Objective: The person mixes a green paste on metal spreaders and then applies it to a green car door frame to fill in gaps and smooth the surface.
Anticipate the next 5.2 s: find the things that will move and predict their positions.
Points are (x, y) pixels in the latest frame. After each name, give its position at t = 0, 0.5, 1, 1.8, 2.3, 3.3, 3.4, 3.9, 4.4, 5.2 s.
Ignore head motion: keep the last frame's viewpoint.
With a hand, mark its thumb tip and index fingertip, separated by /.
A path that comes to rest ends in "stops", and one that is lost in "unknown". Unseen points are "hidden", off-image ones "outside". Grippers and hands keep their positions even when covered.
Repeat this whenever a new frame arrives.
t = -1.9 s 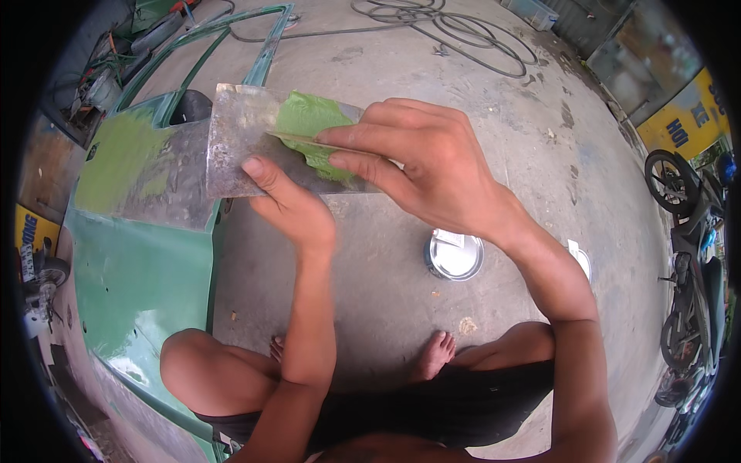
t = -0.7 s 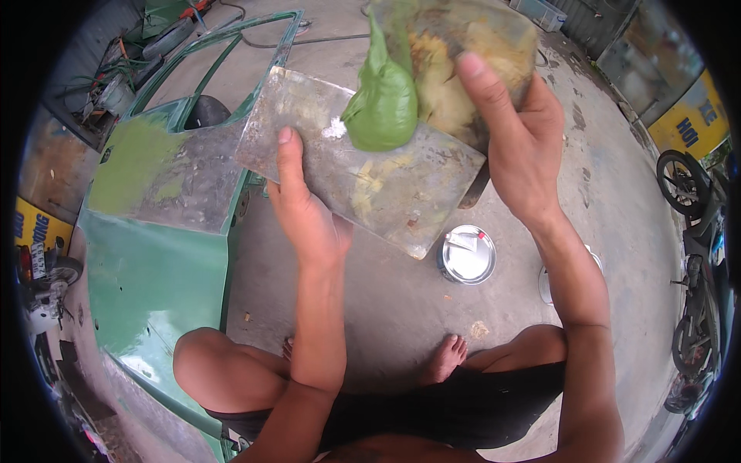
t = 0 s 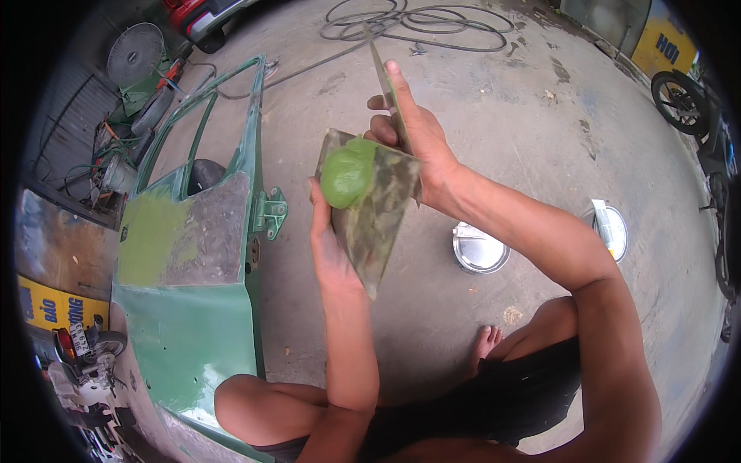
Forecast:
large gray metal spreader: (368, 203) (339, 179) (265, 168) (117, 225) (126, 382) (148, 399) (143, 399) (138, 389) (137, 391) (122, 354)
small yellow-stained metal spreader: (388, 93) (398, 71) (412, 83) (260, 99) (202, 203) (188, 298) (188, 298) (195, 209) (174, 293) (203, 212)
left hand: (302, 190)/(342, 159) (250, 179)/(281, 149) (221, 188)/(242, 157) (129, 258)/(124, 174) (105, 386)/(128, 370) (124, 392)/(153, 387) (121, 390)/(149, 385) (119, 382)/(145, 377) (115, 384)/(141, 381) (105, 347)/(129, 342)
right hand: (394, 65)/(359, 115) (435, 16)/(427, 18) (418, 43)/(411, 52) (261, 60)/(267, 90) (193, 208)/(210, 205) (194, 302)/(187, 286) (193, 298)/(188, 286) (196, 214)/(198, 205) (179, 301)/(173, 282) (206, 216)/(206, 206)

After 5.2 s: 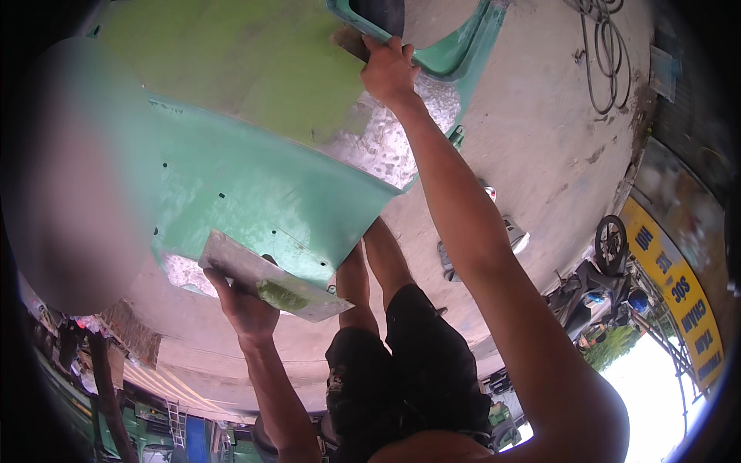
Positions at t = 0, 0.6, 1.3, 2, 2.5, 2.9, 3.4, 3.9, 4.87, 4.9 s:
large gray metal spreader: (272, 279) (256, 277) (281, 263) (279, 259) (294, 249) (305, 231) (332, 198) (292, 226) (271, 216) (267, 218)
small yellow-stained metal spreader: (361, 46) (345, 171) (396, 79) (421, 114) (404, 95) (395, 201) (413, 230) (443, 104) (402, 198) (406, 189)
left hand: (201, 273)/(242, 244) (185, 275)/(221, 244) (206, 256)/(249, 227) (210, 242)/(244, 220) (225, 226)/(263, 203) (233, 220)/(269, 188) (332, 233)/(326, 192) (269, 247)/(267, 224) (188, 223)/(224, 177) (189, 224)/(223, 178)
right hand: (372, 65)/(367, 39) (358, 179)/(338, 155) (398, 101)/(395, 68) (430, 131)/(419, 100) (407, 116)/(404, 83) (407, 210)/(389, 191) (439, 210)/(407, 202) (454, 126)/(444, 96) (407, 202)/(390, 180) (413, 198)/(396, 175)

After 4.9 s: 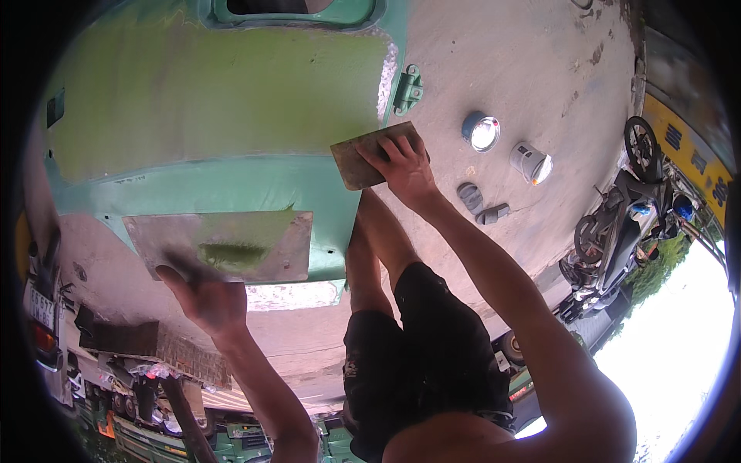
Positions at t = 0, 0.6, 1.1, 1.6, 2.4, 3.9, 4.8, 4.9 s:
large gray metal spreader: (220, 247) (248, 235) (248, 234) (253, 232) (264, 240) (280, 252) (231, 308) (229, 308)
small yellow-stained metal spreader: (376, 155) (370, 45) (360, 167) (358, 48) (349, 180) (321, 224) (373, 73) (361, 121)
left hand: (160, 278)/(169, 232) (176, 260)/(194, 214) (173, 256)/(194, 207) (175, 253)/(196, 209) (182, 259)/(206, 212) (224, 254)/(242, 221) (175, 319)/(183, 283) (179, 324)/(186, 284)
right hand: (388, 161)/(358, 145) (388, 50)/(357, 32) (367, 177)/(351, 149) (378, 59)/(352, 38) (357, 192)/(339, 168) (337, 257)/(328, 230) (388, 94)/(375, 64) (371, 143)/(358, 112)

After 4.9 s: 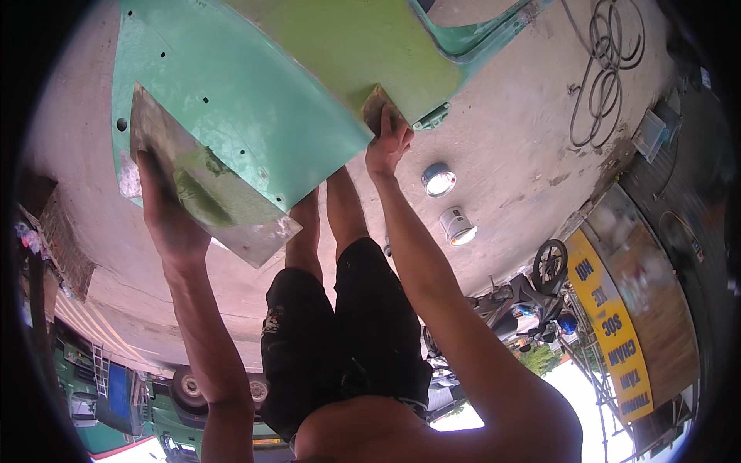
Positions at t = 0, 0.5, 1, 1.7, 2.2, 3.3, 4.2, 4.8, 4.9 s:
large gray metal spreader: (206, 183) (278, 265) (259, 397) outside outside (549, 149) (560, 158) (556, 160) (556, 161)
small yellow-stained metal spreader: (382, 113) (457, 138) (477, 221) (555, 420) (636, 430) (537, 20) (526, 18) (528, 30) (533, 36)
left hand: (141, 163)/(174, 129) (189, 259)/(241, 198) (205, 433)/(205, 376) outside outside (529, 140)/(522, 133) (542, 142)/(544, 150) (538, 146)/(537, 156) (536, 146)/(536, 155)
right hand: (375, 133)/(387, 105) (456, 168)/(455, 157) (482, 241)/(487, 216) (572, 422)/(570, 408) (651, 425)/(653, 423) (543, 22)/(525, 16) (532, 19)/(514, 13) (534, 34)/(515, 26) (540, 40)/(520, 33)

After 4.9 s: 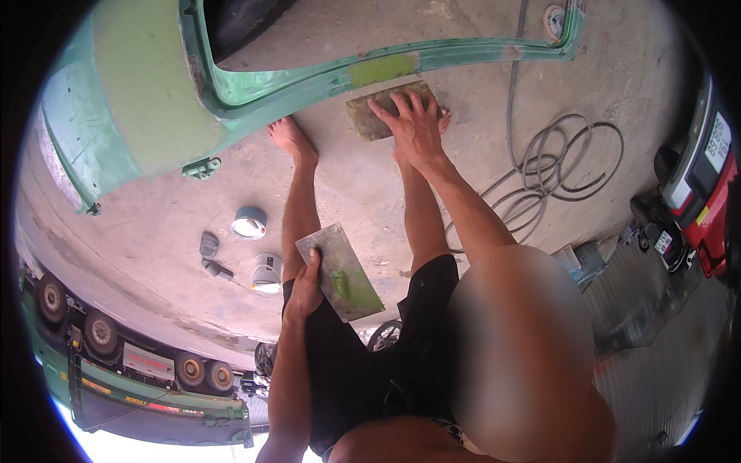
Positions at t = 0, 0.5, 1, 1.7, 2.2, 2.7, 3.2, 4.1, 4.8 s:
large gray metal spreader: (339, 274) (338, 273) (337, 272) (336, 273) (337, 272) (338, 272) (338, 272) (340, 270) (355, 269)
small yellow-stained metal spreader: (391, 111) (388, 73) (395, 116) (410, 73) (400, 101) (379, 77) (402, 130) (541, 88) (507, 64)
right hand: (402, 119)/(372, 100) (404, 79)/(370, 62) (403, 123)/(375, 106) (426, 80)/(393, 60) (410, 110)/(380, 88) (382, 83)/(361, 67) (402, 140)/(383, 122) (538, 99)/(536, 77) (515, 75)/(493, 52)

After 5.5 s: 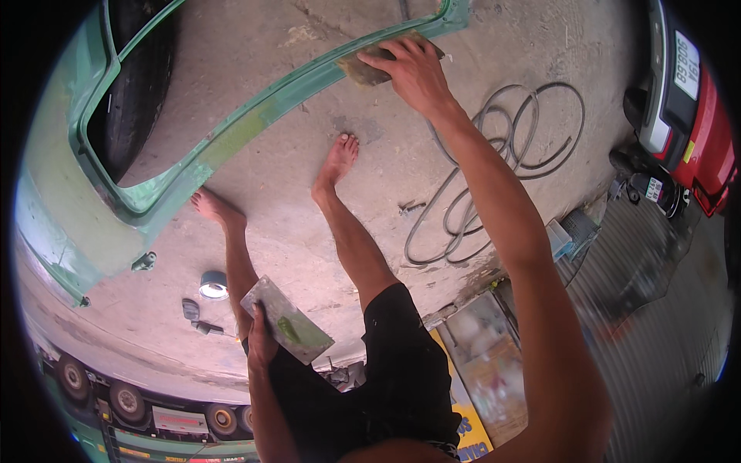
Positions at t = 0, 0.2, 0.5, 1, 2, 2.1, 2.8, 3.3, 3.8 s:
large gray metal spreader: (286, 321) (286, 325) (284, 325) (281, 323) (285, 323) (283, 323) (197, 293) hidden outside
small yellow-stained metal spreader: (388, 60) (378, 58) (377, 69) (394, 90) (381, 78) (386, 102) (410, 423) hidden hidden
left hand: (255, 305)/(270, 300) (255, 308)/(269, 305) (253, 310)/(265, 308) (253, 308)/(259, 303) (252, 307)/(266, 302) (250, 306)/(262, 300) (142, 320)/(203, 247) unknown
right hand: (399, 65)/(362, 54) (391, 61)/(356, 51) (390, 80)/(355, 66) (405, 101)/(372, 86) (392, 88)/(360, 76) (400, 108)/(368, 98) (426, 461)/(408, 399) unknown

